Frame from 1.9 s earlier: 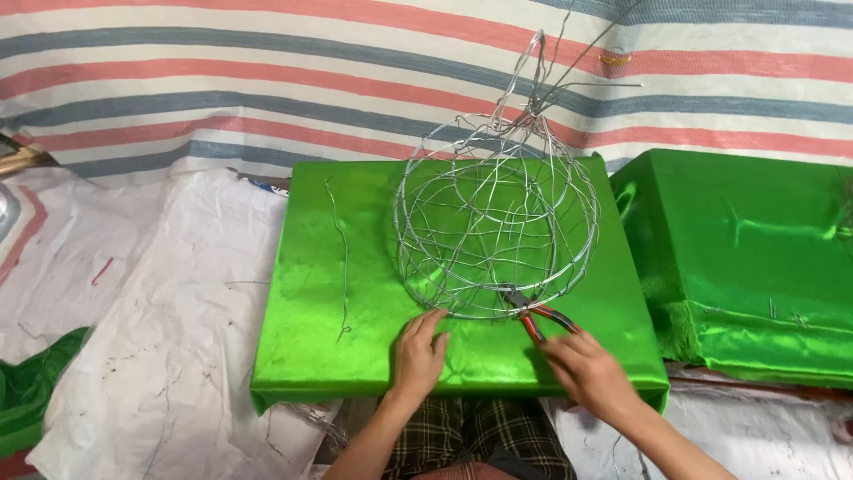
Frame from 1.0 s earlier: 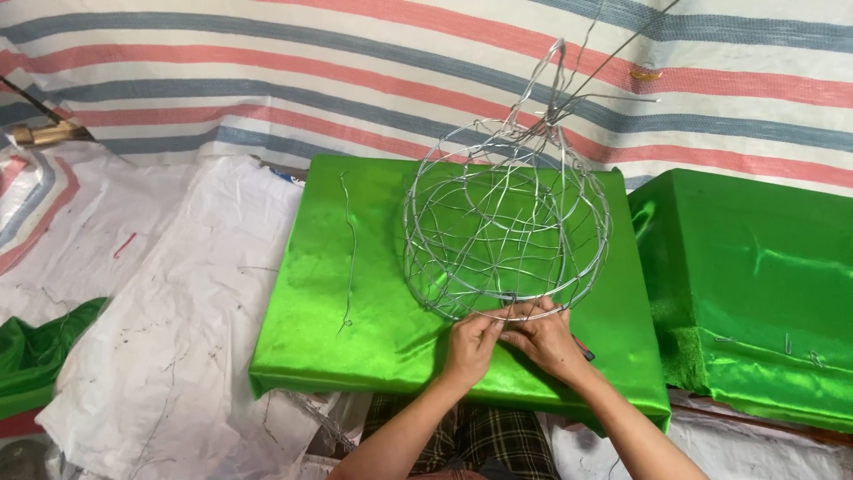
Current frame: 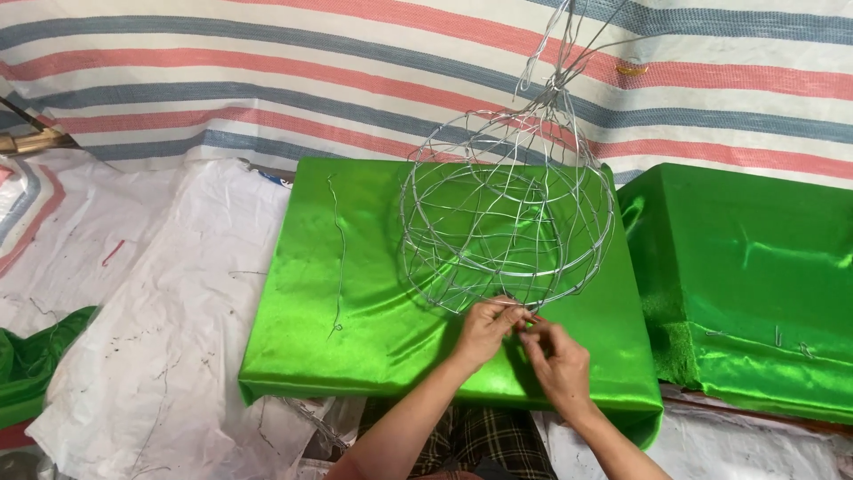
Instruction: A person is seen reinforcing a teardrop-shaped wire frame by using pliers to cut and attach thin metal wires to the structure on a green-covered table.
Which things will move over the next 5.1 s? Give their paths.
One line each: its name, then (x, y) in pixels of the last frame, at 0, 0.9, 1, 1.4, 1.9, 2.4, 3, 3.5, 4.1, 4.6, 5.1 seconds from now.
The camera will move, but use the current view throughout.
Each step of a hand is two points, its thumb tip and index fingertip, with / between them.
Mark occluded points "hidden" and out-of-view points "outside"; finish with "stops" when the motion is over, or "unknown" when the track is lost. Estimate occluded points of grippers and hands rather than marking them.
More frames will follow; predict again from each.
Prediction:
teardrop-shaped wire frame: (509, 203) (507, 201) (509, 196) (511, 179) (515, 188) (501, 188) (495, 186) (494, 186) (495, 187) (507, 186) (509, 193)
left hand: (522, 312)/(527, 319) (517, 307)/(524, 308) (519, 304)/(527, 304) (527, 279)/(535, 276) (527, 284)/(531, 286) (513, 279)/(522, 275) (516, 285)/(520, 310) (498, 313)/(504, 290) (498, 305)/(492, 300) (499, 301)/(490, 299) (502, 310)/(492, 315)
right hand: (525, 340)/(530, 333) (525, 321)/(531, 311) (527, 331)/(533, 324) (522, 300)/(492, 292) (507, 312)/(510, 324) (507, 300)/(514, 318) (503, 283)/(492, 314) (511, 293)/(495, 310) (518, 305)/(517, 291) (506, 301)/(511, 295) (501, 311)/(504, 286)

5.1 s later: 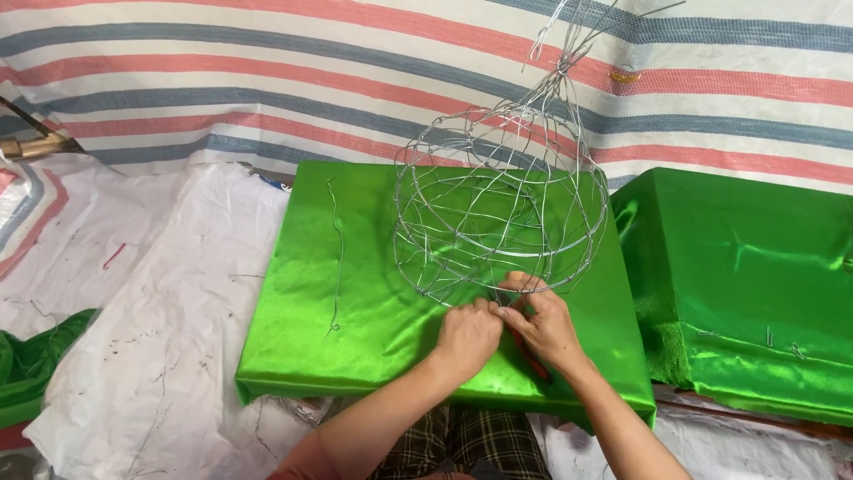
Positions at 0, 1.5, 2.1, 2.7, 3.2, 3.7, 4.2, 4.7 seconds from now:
teardrop-shaped wire frame: (503, 197) (486, 215) (487, 209) (483, 214) (492, 211) (496, 198) (491, 211) (492, 225)
left hand: (497, 312)/(487, 317) (501, 320)/(493, 308) (493, 321)/(500, 303) (422, 322)/(428, 309) (443, 331)/(447, 303) (459, 311)/(467, 295) (445, 322)/(455, 309) (462, 321)/(467, 311)
right hand: (496, 312)/(499, 288) (508, 322)/(515, 311) (525, 314)/(532, 294) (496, 346)/(493, 332) (498, 321)/(494, 320) (506, 308)/(501, 311) (740, 459)/(736, 443) outside/(551, 466)

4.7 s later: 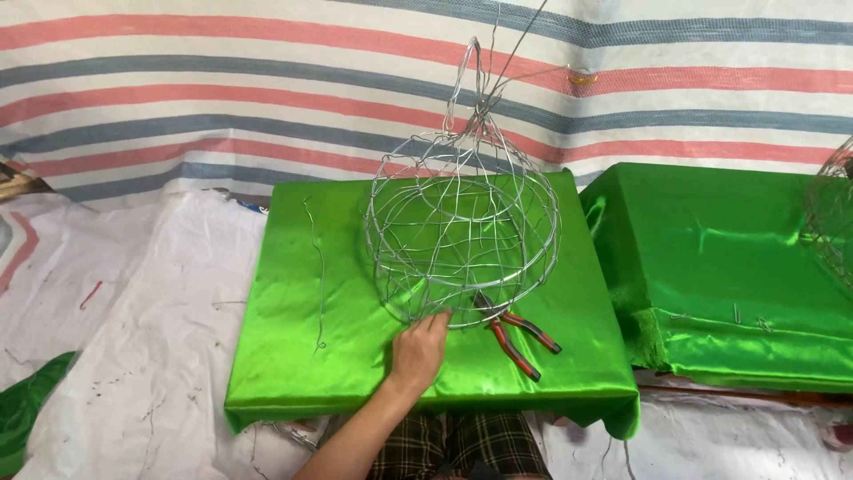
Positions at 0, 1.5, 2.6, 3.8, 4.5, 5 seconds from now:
teardrop-shaped wire frame: (462, 223) (467, 203) (469, 195) (461, 198) stops
left hand: (441, 320)/(444, 310) (455, 310)/(451, 306) (450, 307)/(457, 284) (467, 302)/(446, 310) (462, 303)/(450, 314) (470, 303)/(451, 308)
right hand: (546, 472)/(539, 454) (465, 305)/(455, 299) (476, 310)/(509, 283) (487, 308)/(507, 285) (472, 304)/(472, 300) (509, 311)/(517, 295)

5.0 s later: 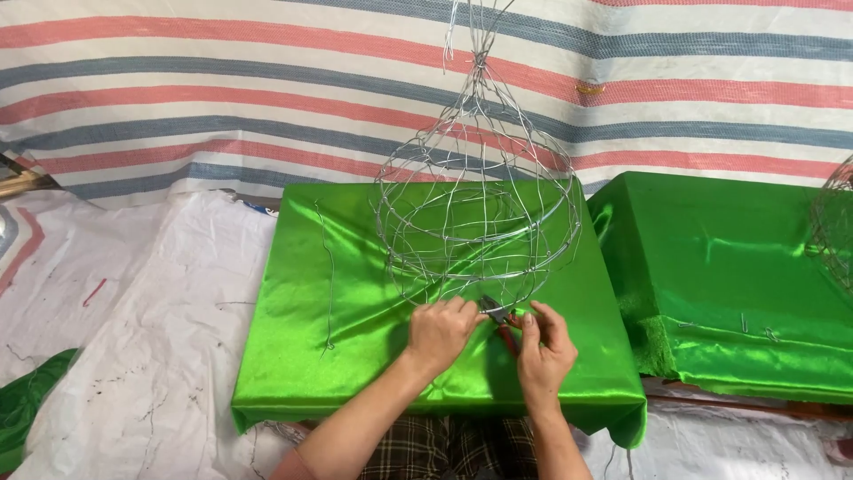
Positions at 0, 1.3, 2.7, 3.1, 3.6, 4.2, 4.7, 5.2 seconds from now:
teardrop-shaped wire frame: (477, 204) (469, 223) (489, 203) (477, 222) (458, 198) (448, 232) (450, 238) (451, 228)
left hand: (484, 310)/(465, 315) (475, 317)/(486, 309) (508, 277)/(518, 268) (473, 208)/(458, 190) (450, 177)/(447, 178) (426, 288)/(429, 286) (443, 345)/(442, 328) (462, 336)/(450, 329)
right hand: (524, 319)/(532, 304) (499, 333)/(497, 316) (524, 310)/(541, 288) (503, 323)/(518, 310) (525, 332)/(535, 314) (461, 352)/(469, 334) (464, 339)/(462, 338) (482, 334)/(484, 330)

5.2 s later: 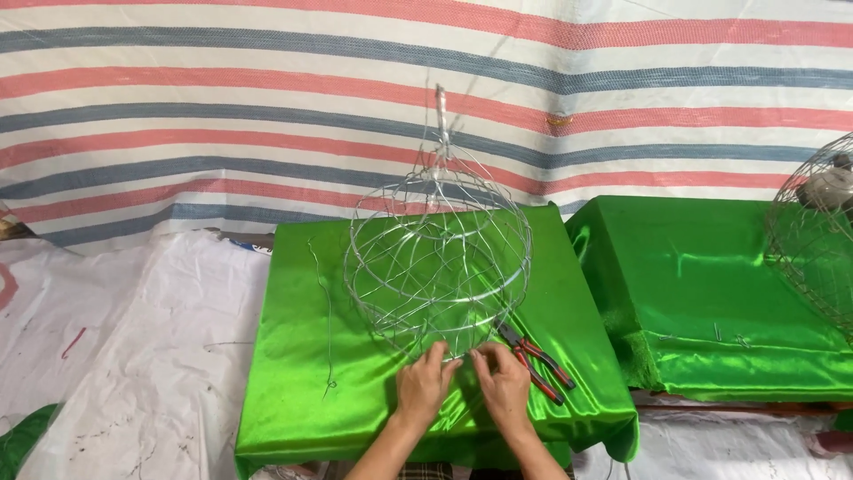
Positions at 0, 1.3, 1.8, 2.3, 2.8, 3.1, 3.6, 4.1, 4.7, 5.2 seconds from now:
teardrop-shaped wire frame: (439, 253) (437, 247) (439, 256) (438, 264) (439, 256) (445, 237) (462, 239) (452, 245) (462, 235) (466, 235)
left hand: (455, 357)/(444, 350) (458, 360)/(448, 351) (452, 362)/(443, 349) (467, 397)/(468, 382) (424, 368)/(395, 332) (414, 320)/(399, 292) (432, 300)/(428, 277) (442, 344)/(441, 323) (458, 350)/(442, 324) (423, 317)/(380, 281)
right hand: (475, 353)/(477, 350) (492, 335)/(493, 330) (492, 362)/(507, 348) (500, 360)/(499, 347) (506, 345)/(503, 333) (504, 340)/(499, 327) (442, 368)/(451, 330) (509, 326)/(478, 328) (506, 330)/(499, 323) (522, 325)/(518, 330)

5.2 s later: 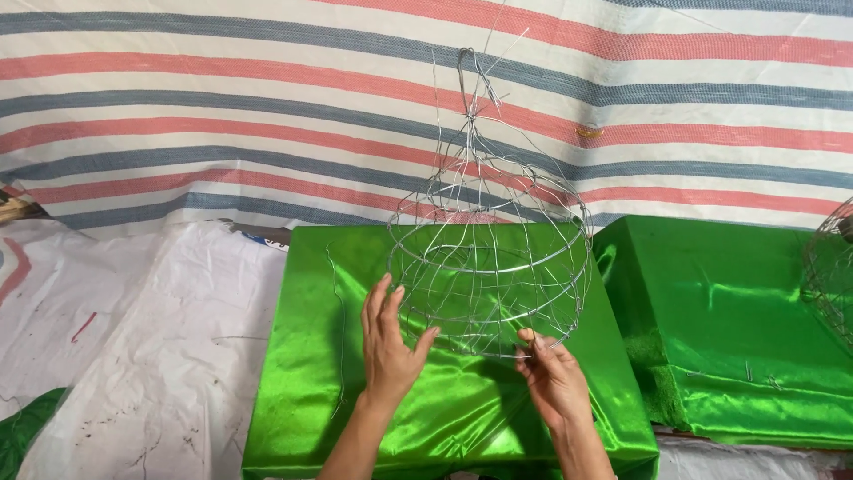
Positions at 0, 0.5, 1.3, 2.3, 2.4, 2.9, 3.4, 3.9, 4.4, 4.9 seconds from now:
teardrop-shaped wire frame: (489, 245) (492, 246) (500, 246) (498, 248) (497, 248) (498, 253) (499, 242) (504, 232) (506, 244) (499, 239)
left hand: (437, 326)/(398, 288) (423, 322)/(422, 312) (456, 332)/(474, 337) (472, 309)/(475, 277) (469, 321)/(463, 297) (480, 324)/(461, 318) (507, 273)/(497, 275) (511, 252)/(503, 253) (513, 274)/(513, 269) (516, 277)/(507, 249)
right hand: (539, 341)/(535, 346) (555, 340)/(548, 341) (562, 341)/(555, 343) (564, 341)/(560, 346) (563, 342)/(559, 346) (565, 340)/(557, 340) (551, 364)/(572, 341) (506, 334)/(524, 313) (504, 315)/(513, 305) (511, 363)/(505, 352)

